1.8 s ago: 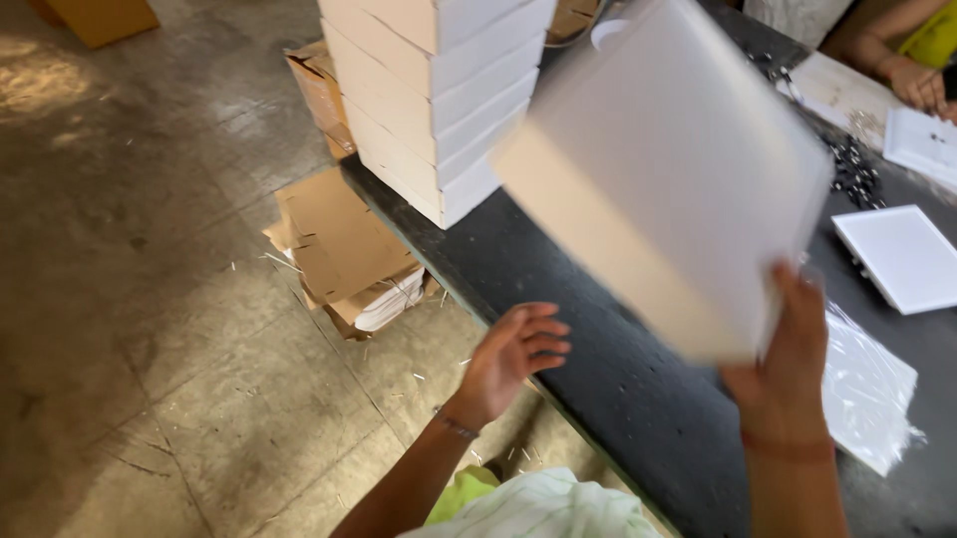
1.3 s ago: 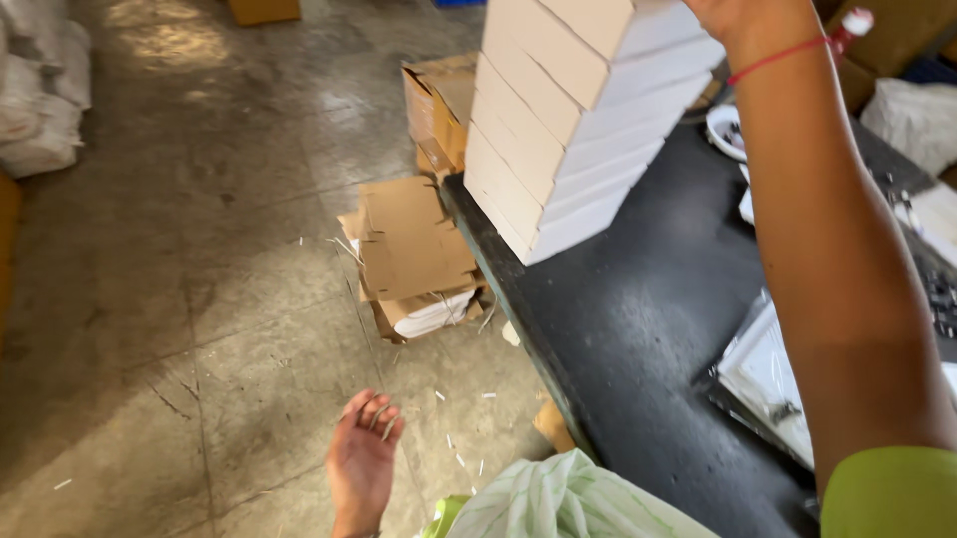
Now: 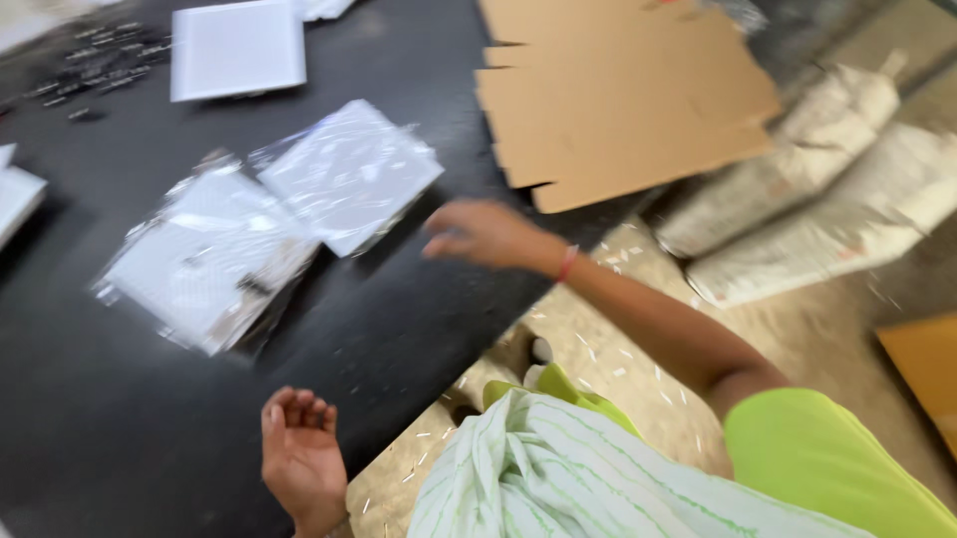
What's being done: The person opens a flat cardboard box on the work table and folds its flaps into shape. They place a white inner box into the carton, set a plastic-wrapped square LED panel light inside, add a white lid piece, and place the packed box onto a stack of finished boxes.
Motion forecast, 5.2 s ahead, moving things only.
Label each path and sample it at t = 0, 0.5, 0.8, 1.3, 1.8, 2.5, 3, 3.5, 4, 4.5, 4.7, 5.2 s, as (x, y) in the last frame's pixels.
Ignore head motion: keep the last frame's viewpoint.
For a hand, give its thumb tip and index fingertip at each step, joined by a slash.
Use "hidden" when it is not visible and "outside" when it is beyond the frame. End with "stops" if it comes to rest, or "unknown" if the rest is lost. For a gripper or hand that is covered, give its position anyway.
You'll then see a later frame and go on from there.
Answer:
foldable white and brown cardboard box: (621, 82) (621, 82) (634, 53) (655, 43) (640, 51) (621, 22) (599, 50) (585, 62) (623, 42) (618, 65) (615, 65) (627, 46)
left hand: (271, 416)/(286, 396) (526, 241)/(501, 217) (538, 172)/(494, 159) (543, 137)/(513, 116) (520, 180)/(500, 169) (570, 180)/(554, 141) (626, 180)/(591, 146) (523, 60)/(511, 89) (554, 66)/(518, 48) (585, 77)/(574, 71) (572, 46)/(561, 64) (517, 2)/(543, 21)
right hand: (433, 254)/(437, 231) (690, 143)/(746, 110) (715, 122)/(783, 82) (707, 131)/(769, 92) (750, 108)/(815, 69) (688, 137)/(693, 96) (609, 186)/(624, 137) (649, 25)/(629, 48) (670, 53)/(691, 16) (643, 75)/(646, 56) (644, 61)/(646, 55) outside

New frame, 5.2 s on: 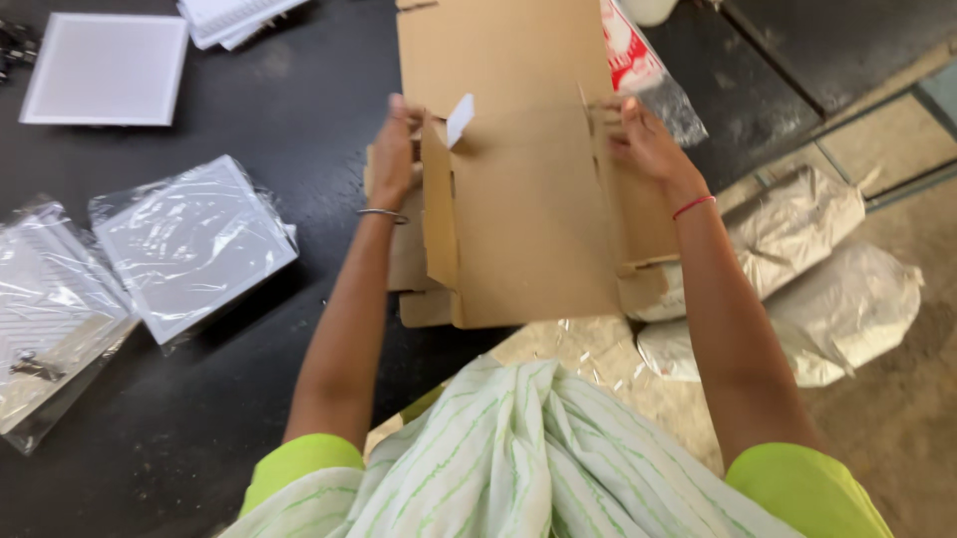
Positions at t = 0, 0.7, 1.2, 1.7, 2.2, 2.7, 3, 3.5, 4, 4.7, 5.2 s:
foldable white and brown cardboard box: (516, 157) (517, 183) (513, 166) (510, 159) (503, 158) (522, 158) (517, 154) (517, 154) (548, 135) (511, 145) (508, 138)
left hand: (393, 90)/(434, 108) (484, 323)/(485, 282) (476, 295)/(479, 262) (544, 240)/(534, 198) (605, 140)/(584, 116) (555, 137)/(545, 95) (328, 77)/(340, 68) (362, 90)/(385, 103) (313, 82)/(355, 80) (431, 100)/(443, 92) (394, 101)/(435, 117)
right hand: (629, 96)/(606, 108) (564, 332)/(572, 312) (544, 321)/(534, 289) (538, 280)/(536, 272) (524, 285)/(527, 279) (518, 285)/(525, 285) (519, 288)/(527, 288) (527, 289)/(531, 287) (590, 276)/(589, 267) (557, 288)/(552, 283) (553, 293)/(545, 287)

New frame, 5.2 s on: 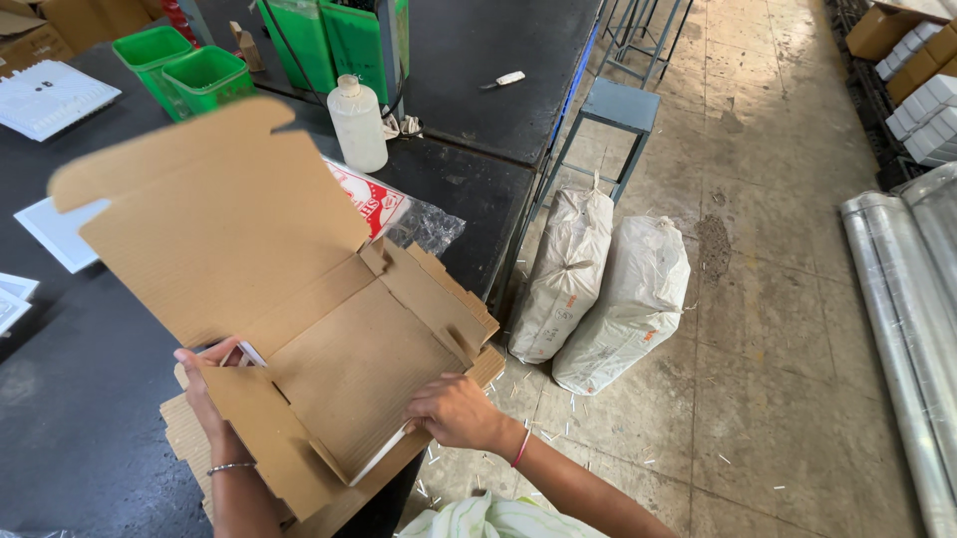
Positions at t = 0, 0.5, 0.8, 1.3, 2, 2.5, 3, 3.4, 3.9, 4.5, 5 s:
foldable white and brown cardboard box: (307, 321) (308, 322) (315, 322) (327, 321) (346, 319) (356, 304) (345, 297) (340, 300) (344, 298) (319, 312) (328, 315)
left hand: (176, 353)/(232, 338) (233, 377)/(218, 347) (256, 371)/(235, 362) (299, 352)/(254, 353) (304, 360)/(242, 353) (398, 388)/(369, 362) (397, 388)/(369, 379) (395, 393)/(368, 387) (395, 387)/(369, 387) (215, 373)/(205, 334) (335, 415)/(347, 403)
right hand: (422, 423)/(412, 423) (406, 439)/(387, 432) (383, 455)/(350, 458) (404, 451)/(392, 452) (356, 448)/(349, 413) (417, 388)/(421, 370) (408, 388)/(419, 376) (410, 389)/(418, 379) (410, 386)/(417, 378) (356, 505)/(346, 455) (437, 315)/(425, 317)

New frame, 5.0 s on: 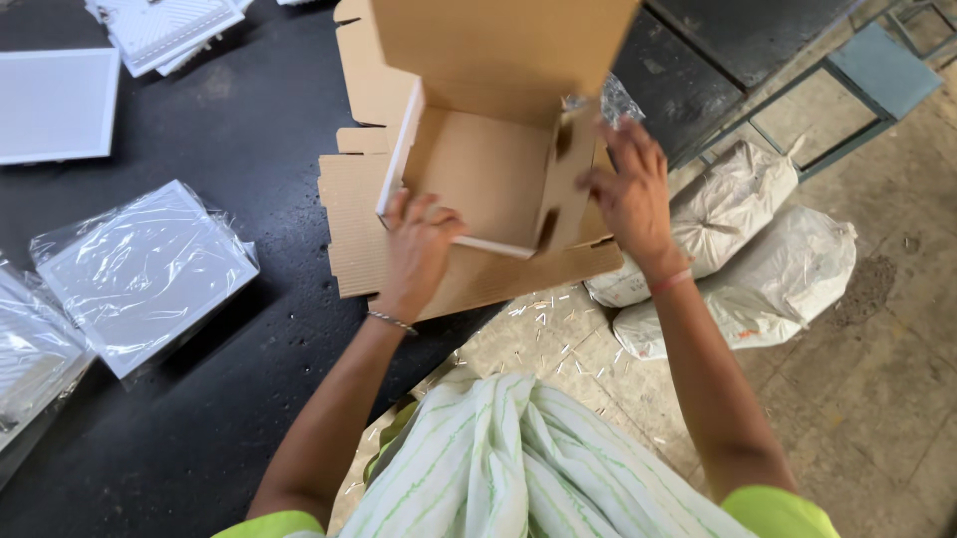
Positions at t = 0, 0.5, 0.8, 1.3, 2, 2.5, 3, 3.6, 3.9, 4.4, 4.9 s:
foldable white and brown cardboard box: (486, 134) (503, 159) (500, 160) (505, 139) (501, 136) (482, 137) (476, 151) (457, 162) (454, 169) (454, 161) (453, 154)
plastic-wrapped square LED panel: (145, 276) (145, 276) (145, 276) (145, 276) (145, 276) (145, 276) (161, 265) (185, 230) (404, 182) (459, 213) (459, 224)
left hand: (448, 232)/(462, 228) (506, 291)/(460, 244) (496, 263)/(473, 255) (467, 218)/(453, 178) (500, 218)/(481, 216) (510, 212)/(493, 192) (148, 309)/(148, 320) (204, 306)/(182, 285) (347, 255)/(320, 226) (414, 269)/(430, 218) (332, 69)/(253, 12)
right hand: (588, 185)/(579, 179) (560, 235)/(540, 202) (563, 226)/(537, 221) (532, 192)/(495, 153) (506, 217)/(508, 198) (516, 204)/(525, 182) (460, 246)/(458, 236) (502, 276)/(491, 271) (508, 289)/(503, 275) (525, 298)/(519, 281) (583, 93)/(611, 55)

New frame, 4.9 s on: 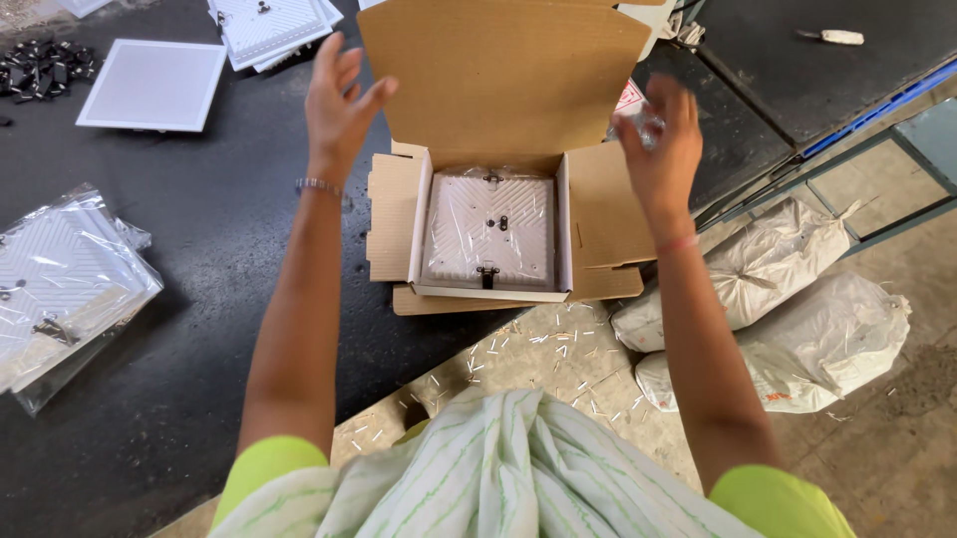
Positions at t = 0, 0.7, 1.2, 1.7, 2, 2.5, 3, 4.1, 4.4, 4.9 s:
foldable white and brown cardboard box: (493, 164) (496, 202) (497, 239) (496, 210) (491, 134) (496, 118) (501, 119) (501, 132) (507, 128) (497, 150)
left hand: (399, 75)/(342, 21) (403, 175)/(417, 121) (419, 320)/(429, 256) (409, 229)/(381, 176) (409, 86)/(387, 65) (398, 17)/(388, 35) (402, 22)/(391, 38) (374, 83)/(393, 80) (411, 138)/(404, 132) (590, 341)/(571, 265)
right hand: (621, 123)/(652, 91) (597, 198)/(592, 153) (553, 329)/(563, 252) (590, 237)/(608, 177) (590, 100)/(615, 64) (599, 53)/(602, 38) (603, 58)/(603, 35) (598, 115)/(608, 106) (596, 105)/(608, 102) (649, 102)/(635, 126)

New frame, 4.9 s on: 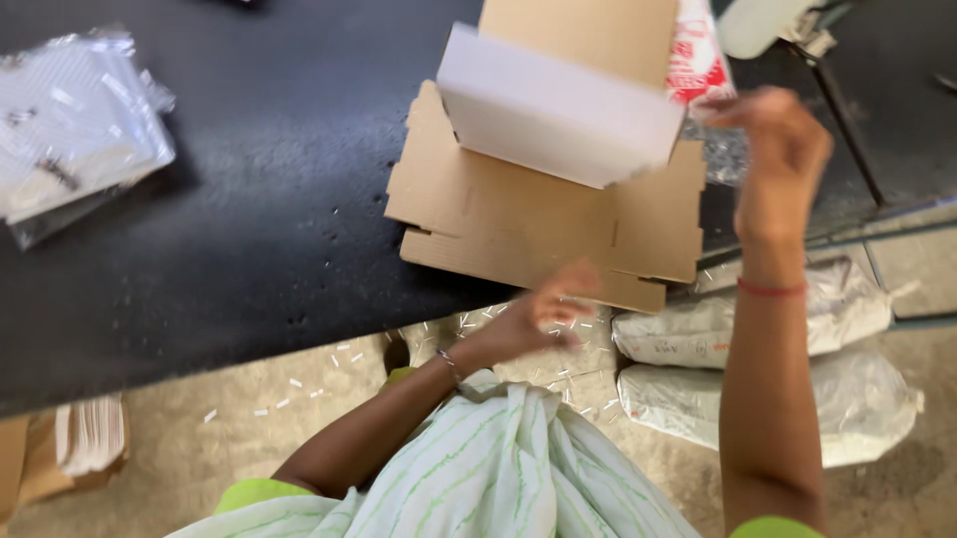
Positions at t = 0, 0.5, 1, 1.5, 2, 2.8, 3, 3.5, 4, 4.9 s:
foldable white and brown cardboard box: (556, 112) (516, 216) (42, 243) outside outside outside outside outside outside outside
left hand: (589, 346)/(595, 261) (486, 270)/(472, 263) (30, 340)/(38, 336) outside outside outside outside outside outside outside
right hand: (747, 106)/(719, 129) (655, 188)/(641, 198) (464, 211)/(461, 185) (332, 267)/(334, 266) (282, 296)/(286, 289) (293, 327)/(294, 316) (361, 310)/(362, 301) (304, 306)/(305, 297) (304, 302)/(305, 294) (290, 311)/(291, 301)

